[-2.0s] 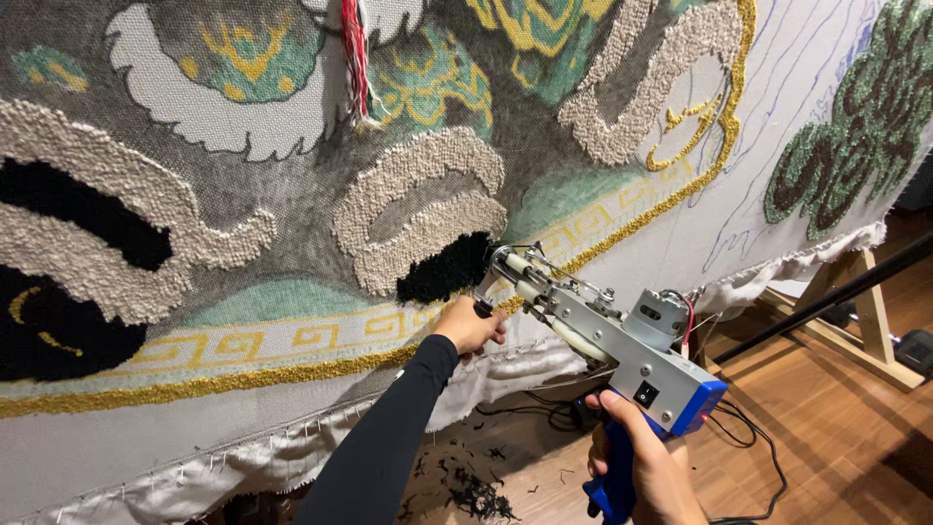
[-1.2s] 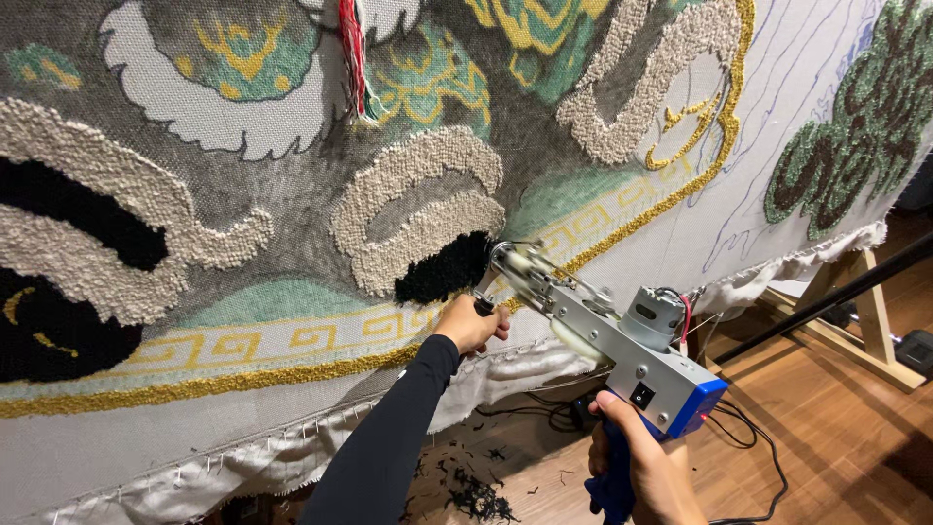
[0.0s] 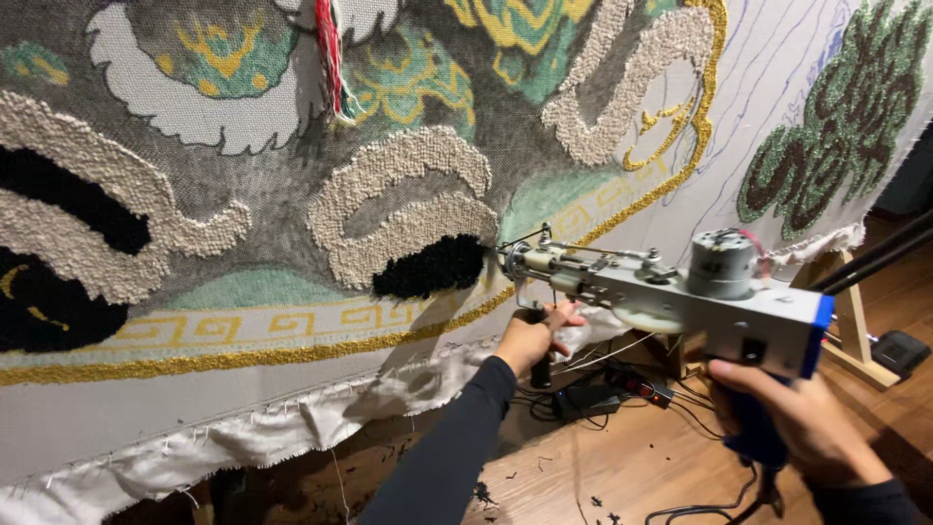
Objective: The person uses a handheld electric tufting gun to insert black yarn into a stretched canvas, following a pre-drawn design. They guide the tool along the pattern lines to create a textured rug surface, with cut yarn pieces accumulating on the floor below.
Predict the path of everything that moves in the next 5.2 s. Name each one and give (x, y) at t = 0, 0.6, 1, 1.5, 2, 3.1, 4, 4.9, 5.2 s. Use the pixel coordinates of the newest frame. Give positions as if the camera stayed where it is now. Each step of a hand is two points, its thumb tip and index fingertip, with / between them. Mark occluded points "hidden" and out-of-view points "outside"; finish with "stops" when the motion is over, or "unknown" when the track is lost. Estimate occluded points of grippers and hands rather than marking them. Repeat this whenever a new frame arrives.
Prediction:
blue and silver tufting gun: (685, 306) (735, 291) (756, 228) (568, 150) (515, 180) (617, 321) (652, 320) (693, 321) (691, 322)
black yarn strand: (571, 445) (571, 445) (571, 445) (499, 376) (741, 238) (536, 430) stops
left hand: (570, 305)/(579, 310) (592, 292)/(595, 294) (589, 272)/(602, 277) (399, 232)/(416, 227) (351, 238)/(371, 236) (495, 326)/(496, 334) (511, 343)/(503, 339) (405, 271)/(373, 263) (412, 298)/(391, 268)
right hand: (729, 375)/(724, 386) (818, 340)/(759, 358) (809, 360)/(722, 342) (801, 216)/(765, 195) (788, 46)/outside (682, 356)/(631, 387) (720, 365)/(669, 375) (760, 367)/(701, 375) (755, 370)/(698, 374)

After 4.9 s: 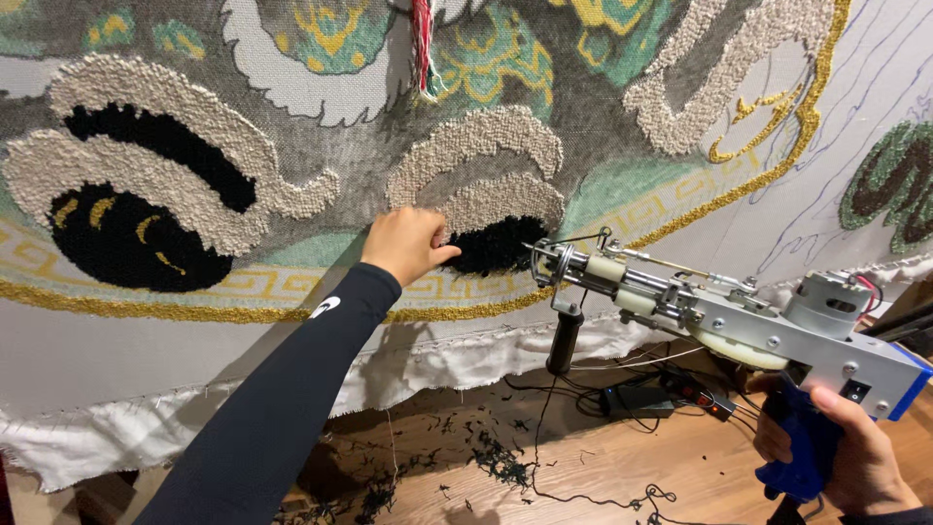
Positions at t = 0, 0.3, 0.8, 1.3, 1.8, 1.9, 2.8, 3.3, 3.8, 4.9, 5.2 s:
blue and silver tufting gun: (751, 335) (748, 336) (748, 341) (728, 339) (687, 335) (677, 338) (668, 338) (663, 336) (657, 334) (597, 336) (592, 340)
left hand: (457, 256)/(427, 247) (461, 282)/(444, 252) (470, 282)/(448, 253) (503, 283)/(490, 307) (568, 354)/(564, 333) (560, 343)/(563, 338) (557, 347)/(556, 350) (554, 343)/(554, 349) (550, 340)/(551, 346) (490, 322)/(512, 320) (510, 322)/(503, 326)
right hand: (821, 393)/(753, 393) (814, 395)/(749, 392) (814, 401)/(757, 406) (786, 392)/(747, 410) (736, 381)/(697, 393) (722, 381)/(691, 392) (708, 383)/(694, 401) (697, 383)/(688, 398) (689, 378)/(673, 387) (654, 379)/(643, 315) (655, 355)/(632, 309)

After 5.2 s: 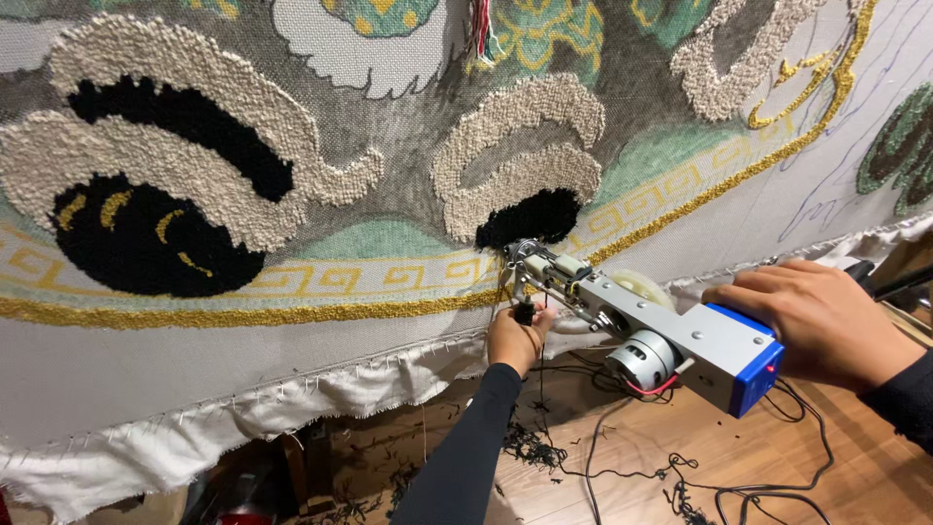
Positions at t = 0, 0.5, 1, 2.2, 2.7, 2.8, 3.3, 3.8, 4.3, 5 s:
blue and silver tufting gun: (653, 328) (653, 329) (639, 327) (636, 327) (637, 325) (635, 323) (637, 314) stops
left hand: (554, 311)/(541, 314) (524, 311)/(516, 324) (518, 318)/(505, 320) (522, 309)/(504, 323) (520, 306)/(507, 329) (520, 306)/(506, 329) (510, 311)/(494, 316) (508, 312)/(492, 313) (505, 315)/(496, 319) (500, 311)/(485, 313)
right hand: (737, 344)/(708, 295) (740, 359)/(710, 301) (726, 362)/(700, 303) (722, 367)/(692, 299) (720, 371)/(691, 300) (716, 368)/(691, 298) (712, 372)/(701, 300) (708, 369)/(701, 299) (706, 372)/(697, 301) (699, 374)/(691, 308)

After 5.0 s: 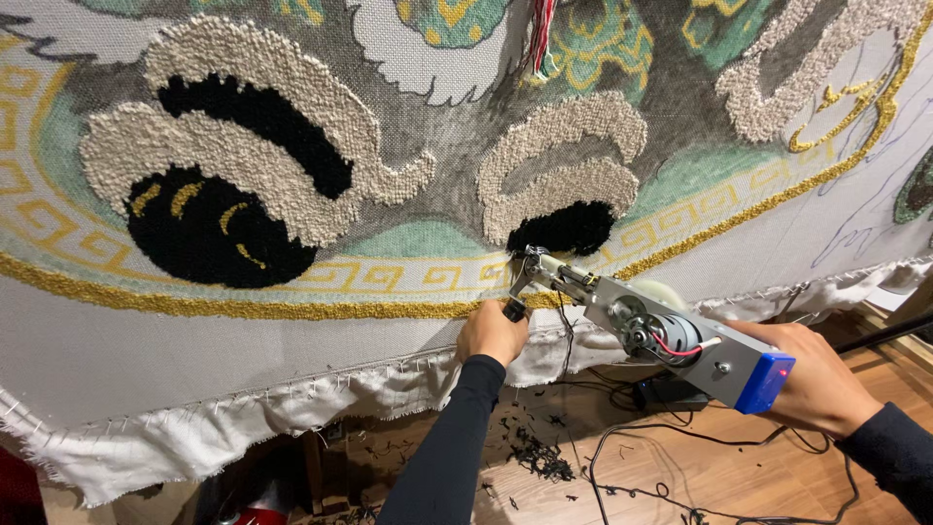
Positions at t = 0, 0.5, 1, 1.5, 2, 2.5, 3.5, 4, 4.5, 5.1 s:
blue and silver tufting gun: (659, 325) (659, 325) (658, 322) (658, 322) (650, 317) (651, 316) (650, 314) (658, 319) (723, 335) (772, 333)
left hand: (522, 318)/(506, 319) (525, 313)/(505, 316) (522, 314)/(500, 316) (523, 313)/(499, 316) (516, 310)/(496, 315) (517, 308)/(493, 311) (516, 305)/(494, 313) (517, 313)/(506, 323) (589, 318)/(543, 297) (625, 322)/(597, 322)
right hand: (726, 388)/(718, 322) (727, 388)/(719, 325) (724, 385)/(718, 328) (719, 384)/(719, 342) (707, 379)/(715, 354) (693, 385)/(690, 362) (690, 384)/(686, 353) (696, 393)/(691, 365) (772, 409)/(778, 410) (823, 417)/(815, 425)

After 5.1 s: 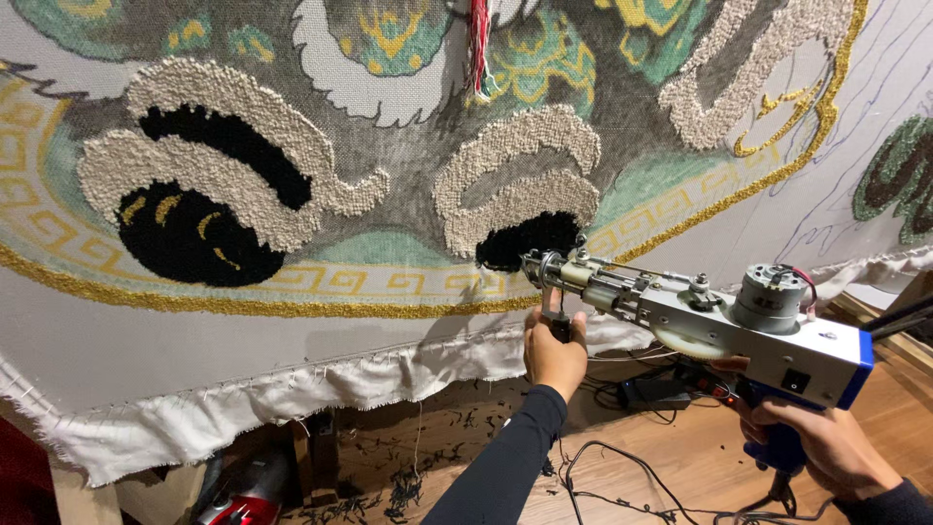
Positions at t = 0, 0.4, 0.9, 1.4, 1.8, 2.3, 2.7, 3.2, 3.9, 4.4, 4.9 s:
blue and silver tufting gun: (717, 325) (711, 321) (703, 321) (703, 329) (735, 333) (765, 364) (733, 380) (750, 362) (741, 331) (701, 331) (679, 327)
black yarn strand: (561, 452) (561, 452) (561, 452) (561, 452) (561, 452) (561, 362) (668, 311) (559, 410) stops
left hand: (581, 316)/(559, 316) (581, 312)/(573, 324) (575, 330)/(572, 347) (576, 339)/(574, 353) (611, 343)/(613, 321) (559, 253)/(565, 261) (700, 293)/(703, 291) (536, 301)/(580, 324) (620, 333)/(619, 339) (595, 336)/(586, 345) (581, 327)/(573, 340)
right hand: (768, 405)/(763, 413) (763, 404)/(724, 387) (748, 396)/(716, 393) (749, 402)/(709, 384) (783, 414)/(739, 389) (834, 444)/(815, 450) (810, 455)/(787, 455) (819, 435)/(791, 432) (795, 410)/(737, 381) (756, 403)/(753, 405) (727, 400)/(728, 395)

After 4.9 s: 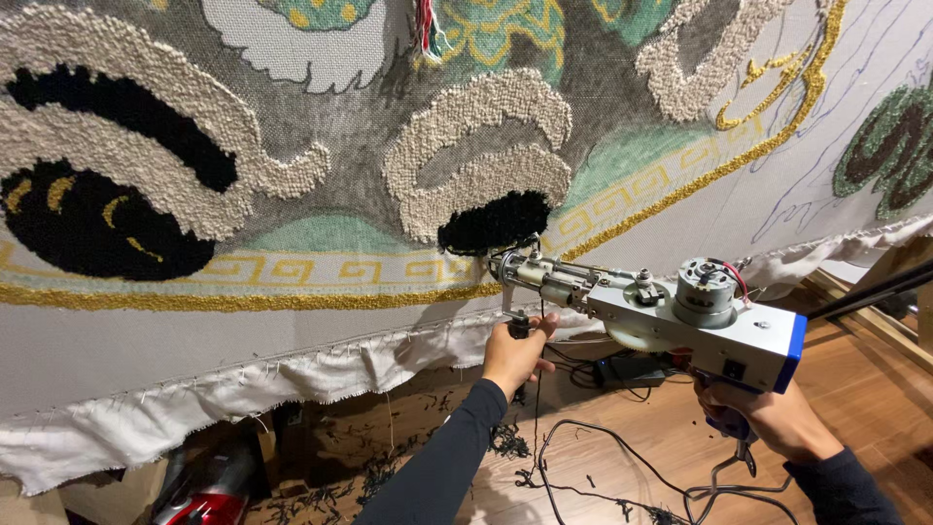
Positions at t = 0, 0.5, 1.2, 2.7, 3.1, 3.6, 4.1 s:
blue and silver tufting gun: (659, 315) (652, 316) (622, 315) (594, 285) stops
left hand: (554, 316)/(547, 329) (549, 313)/(540, 331) (530, 304)/(522, 317) (477, 307)/(494, 301) (478, 306)/(501, 306) (490, 309)/(492, 317) (482, 319)/(491, 318)
right hand: (708, 393)/(709, 387) (700, 391)/(703, 386) (665, 383)/(668, 353) (679, 334)/(660, 261) (679, 335)/(662, 261) (671, 338)/(655, 268) (669, 334)/(653, 266)

